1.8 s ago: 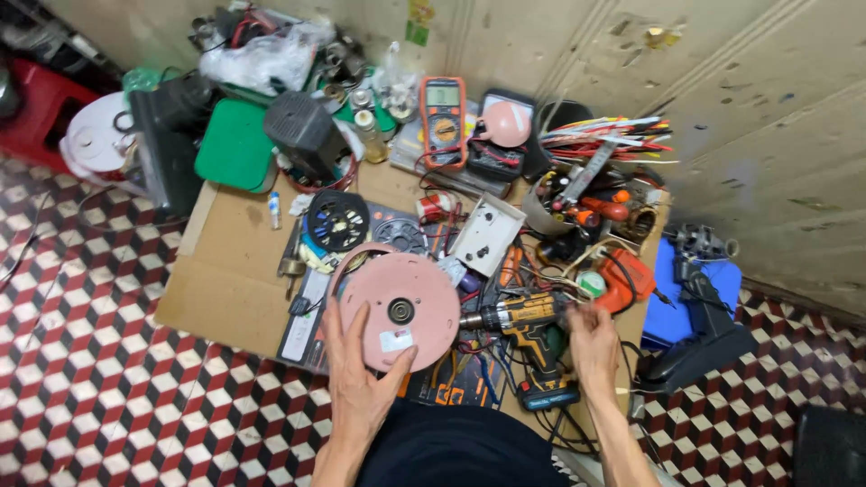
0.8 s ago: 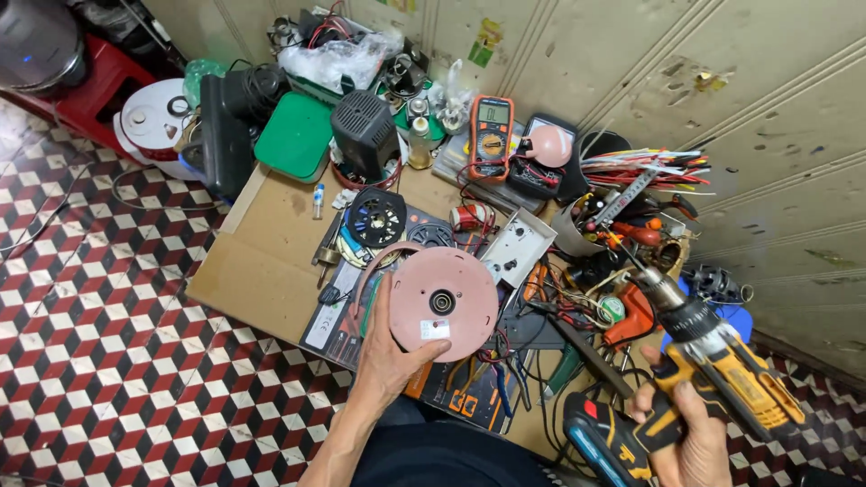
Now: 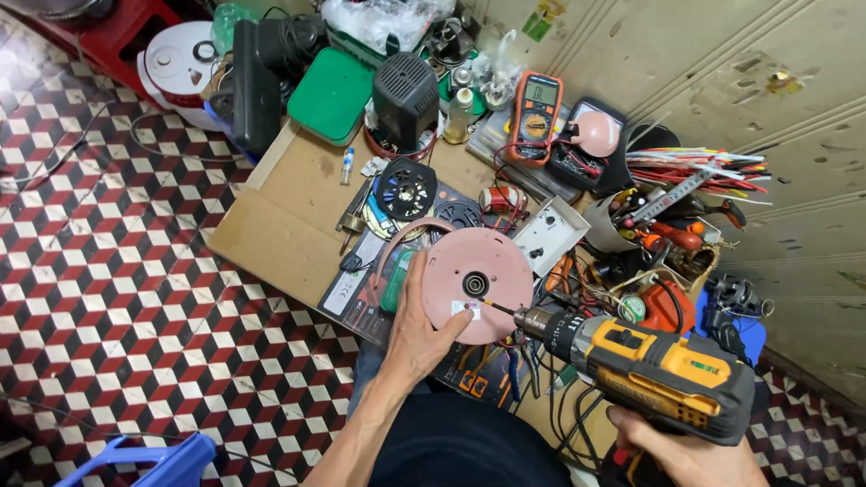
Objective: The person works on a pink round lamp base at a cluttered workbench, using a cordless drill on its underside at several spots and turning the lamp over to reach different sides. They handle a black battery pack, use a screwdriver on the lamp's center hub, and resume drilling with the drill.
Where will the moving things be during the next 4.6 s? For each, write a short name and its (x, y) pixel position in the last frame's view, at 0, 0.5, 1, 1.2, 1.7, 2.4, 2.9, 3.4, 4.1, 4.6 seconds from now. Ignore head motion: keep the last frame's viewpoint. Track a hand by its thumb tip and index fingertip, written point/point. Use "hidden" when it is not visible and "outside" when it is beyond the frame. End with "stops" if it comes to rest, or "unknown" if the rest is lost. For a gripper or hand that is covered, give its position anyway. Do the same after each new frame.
pink round lamp base: (476, 284) (477, 284) (476, 285) (476, 285) (476, 284) (474, 283) (474, 282) (472, 282) (446, 290) (472, 294)
yellow and black cordless drill: (649, 376) (634, 362) (634, 362) (637, 363) (615, 359) (576, 332) (578, 320) (566, 321) (582, 305) (622, 332)
left hand: (469, 316)/(419, 249) (464, 316)/(420, 250) (460, 312)/(421, 252) (460, 312)/(419, 251) (461, 311)/(420, 250) (459, 317)/(415, 251) (460, 315)/(415, 250) (456, 315)/(412, 250) (420, 286)/(398, 248) (443, 283)/(410, 244)
right hand: (623, 419)/(630, 375) (614, 414)/(613, 375) (614, 415)/(613, 375) (624, 424)/(610, 398) (608, 410)/(595, 383) (589, 379)/(579, 347) (594, 367)/(580, 346) (606, 369)/(575, 317) (614, 358)/(582, 312) (590, 351)/(593, 325)

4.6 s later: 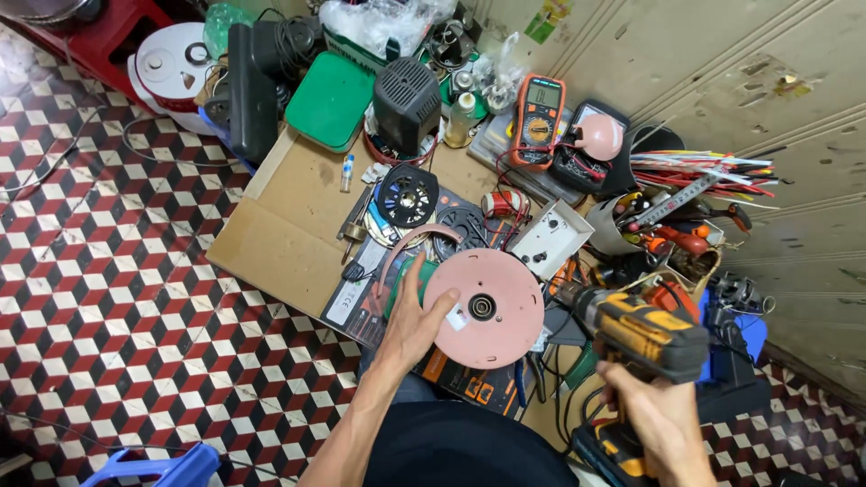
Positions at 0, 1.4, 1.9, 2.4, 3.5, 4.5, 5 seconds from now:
yellow and black cordless drill: (639, 349) (637, 388) (635, 385) (638, 413) (675, 443) (637, 431) hidden
small screw: hidden hidden hidden hidden (501, 209) (480, 301) (461, 304)
left hand: (454, 297)/(418, 257) (545, 241)/(547, 225) (560, 240)/(557, 241) (558, 246)/(551, 245) (494, 212)/(498, 209) (455, 295)/(460, 291) (447, 297)/(457, 297)
right hand: (604, 365)/(607, 338) (606, 390)/(604, 379) (607, 380)/(610, 369) (607, 403)/(609, 391) (637, 437)/(640, 415) (611, 486)/(613, 450) unknown

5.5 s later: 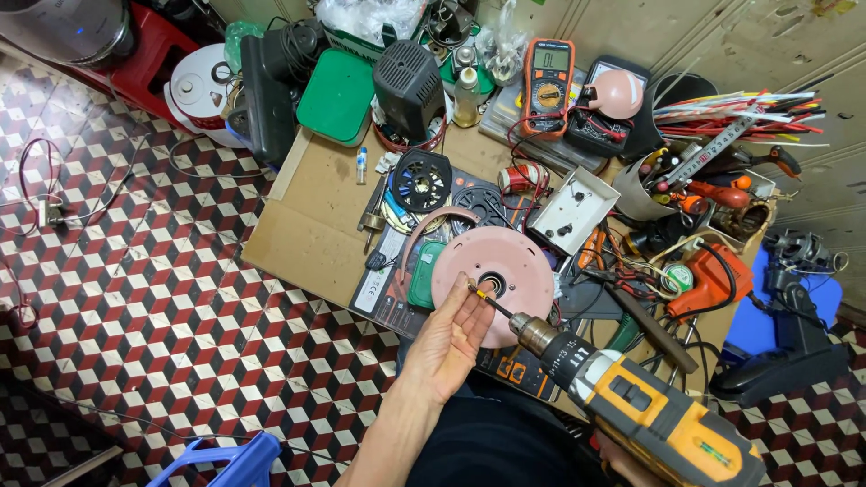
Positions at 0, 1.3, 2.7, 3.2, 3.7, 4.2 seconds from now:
yellow and black cordless drill: hidden (646, 373) (553, 243) (558, 243) (556, 247) (678, 290)
small screw: (472, 287) (481, 268) hidden hidden hidden hidden
left hand: (461, 281)/(473, 284) (486, 296)/(497, 268) (464, 282)/(432, 243) (464, 282)/(432, 242) (465, 281)/(432, 242) (466, 281)/(447, 247)

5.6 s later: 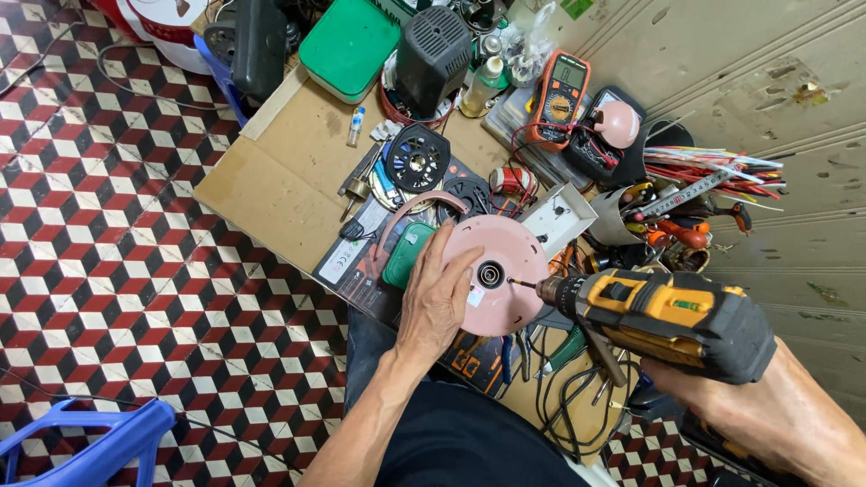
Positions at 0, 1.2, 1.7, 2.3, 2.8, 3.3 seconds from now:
pink round lamp base: (490, 275) (492, 272) (494, 274) (504, 283) (510, 287) (478, 285)
yellow and black cordless drill: (663, 318) (620, 306) (625, 317) (743, 386) (589, 379) (597, 376)
left hand: (469, 275)/(479, 251) (466, 271)/(455, 230) (467, 272)/(457, 230) (479, 272)/(464, 228) (482, 271)/(469, 233) (463, 282)/(442, 243)
right hand: (650, 370)/(637, 319) (654, 347)/(581, 239) (674, 343)/(596, 248) (689, 419)/(691, 370) (575, 371)/(563, 368) (545, 306)/(515, 318)

